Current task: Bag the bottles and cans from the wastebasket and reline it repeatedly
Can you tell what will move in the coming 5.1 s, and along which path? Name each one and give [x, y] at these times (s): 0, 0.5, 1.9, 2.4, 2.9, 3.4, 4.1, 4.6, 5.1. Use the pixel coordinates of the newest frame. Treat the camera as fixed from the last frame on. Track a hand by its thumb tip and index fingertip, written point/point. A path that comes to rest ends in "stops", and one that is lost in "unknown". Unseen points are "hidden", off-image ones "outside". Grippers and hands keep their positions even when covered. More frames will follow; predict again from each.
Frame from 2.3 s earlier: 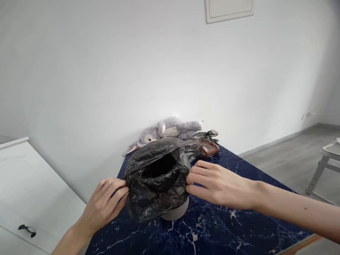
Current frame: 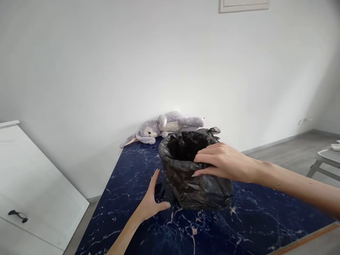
pinkish-gray wastebasket: [192, 170] hidden [251, 147] stops
black bin liner: [193, 167] hidden [254, 143] stops
left hand: [172, 203]/[160, 170] [170, 192]/[168, 181] [164, 182]/[165, 185] [163, 184]/[164, 188] [168, 172]/[167, 174] [166, 168]/[167, 172] [161, 168]/[150, 179] [159, 168]/[149, 180] [158, 167]/[149, 179]

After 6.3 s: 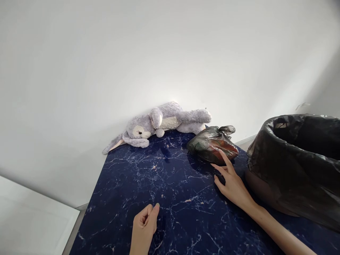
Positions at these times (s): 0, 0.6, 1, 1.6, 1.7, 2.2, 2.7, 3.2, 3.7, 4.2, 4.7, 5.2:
filled translucent black trash bag: [213, 146] [212, 145] [206, 154] [201, 157] [198, 158] [192, 158] [188, 160] [183, 169] [170, 182] [169, 185] stops
left hand: [158, 204]/[144, 225] [158, 204]/[145, 225] [157, 203]/[144, 225] [157, 202]/[145, 222] [157, 202]/[144, 222] [157, 202]/[145, 223] [157, 203]/[145, 223] [164, 207]/[157, 223] [169, 210]/[172, 204] [158, 203]/[158, 200] [169, 210]/[171, 214] [155, 202]/[153, 210]
right hand: [215, 175]/[209, 166] [216, 174]/[211, 157] [204, 190]/[194, 171] [219, 167]/[217, 162] [211, 174]/[207, 168] [216, 170]/[217, 160] [208, 177]/[204, 173] [199, 202]/[193, 200] [197, 229]/[197, 231] [195, 225]/[188, 218] [188, 231]/[188, 226] [192, 241]/[189, 230]

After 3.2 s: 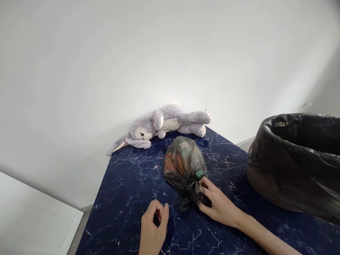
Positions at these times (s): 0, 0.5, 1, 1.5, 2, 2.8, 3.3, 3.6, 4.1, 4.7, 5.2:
filled translucent black trash bag: [185, 169] [173, 181] [172, 183] [172, 184] [173, 185] [172, 193] [175, 203] [175, 206] [177, 201] [178, 202] [179, 199]
left hand: [167, 204]/[160, 219] [172, 207]/[174, 202] [161, 201]/[161, 198] [172, 207]/[173, 211] [158, 199]/[157, 207] [168, 211]/[168, 206] [144, 200]/[149, 205] [144, 198]/[140, 198] [170, 220]/[171, 215] [155, 212]/[151, 207] [170, 225]/[171, 246]
right hand: [201, 199]/[195, 198] [199, 225]/[199, 226] [197, 222]/[190, 215] [190, 227]/[190, 222] [194, 236]/[191, 226] outside/[211, 249] outside outside [206, 196]/[202, 224] outside [190, 226]/[183, 198]

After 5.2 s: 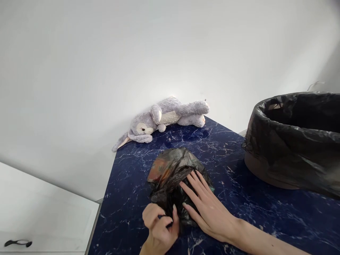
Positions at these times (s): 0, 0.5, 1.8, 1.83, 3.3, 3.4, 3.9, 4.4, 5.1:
filled translucent black trash bag: [175, 183] [175, 181] [175, 176] [174, 176] [173, 180] [173, 180] [176, 176] [166, 186] [160, 197]
clear bottle with teal cap: hidden hidden [154, 188] [152, 190] hidden [90, 213] [91, 216] stops
clear bottle with teal cap: hidden hidden hidden hidden hidden hidden hidden [180, 191] [169, 188]
left hand: [168, 205]/[168, 220] [168, 198]/[173, 191] [141, 192]/[138, 190] [135, 191]/[134, 190] unknown
right hand: [186, 205]/[178, 182] [189, 194]/[186, 174] [191, 191]/[184, 182] [191, 192]/[184, 183] [190, 194]/[185, 185] [190, 193]/[185, 184] [196, 185]/[196, 170] [193, 209]/[182, 183] [185, 246]/[177, 230]

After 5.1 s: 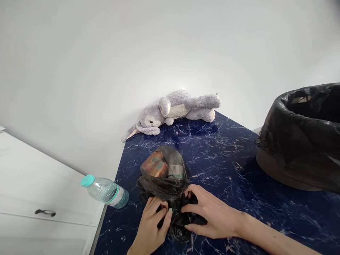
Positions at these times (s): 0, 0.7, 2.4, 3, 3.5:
filled translucent black trash bag: [166, 184] [166, 183] [164, 190] stops
clear bottle with teal cap: [175, 177] [174, 179] [84, 240] [88, 234] [87, 235]
left hand: [168, 209]/[170, 221] [167, 204]/[164, 194] [60, 231]/[52, 228] [89, 231]/[74, 221] [138, 243]/[145, 231]
right hand: [188, 229]/[181, 214] [186, 241]/[177, 222] [185, 216]/[179, 206] [186, 216]/[178, 205] [188, 206]/[180, 194]

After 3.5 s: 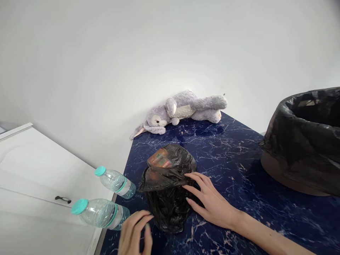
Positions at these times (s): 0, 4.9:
right hand: [190, 199]/[183, 188] [195, 211]/[187, 210]

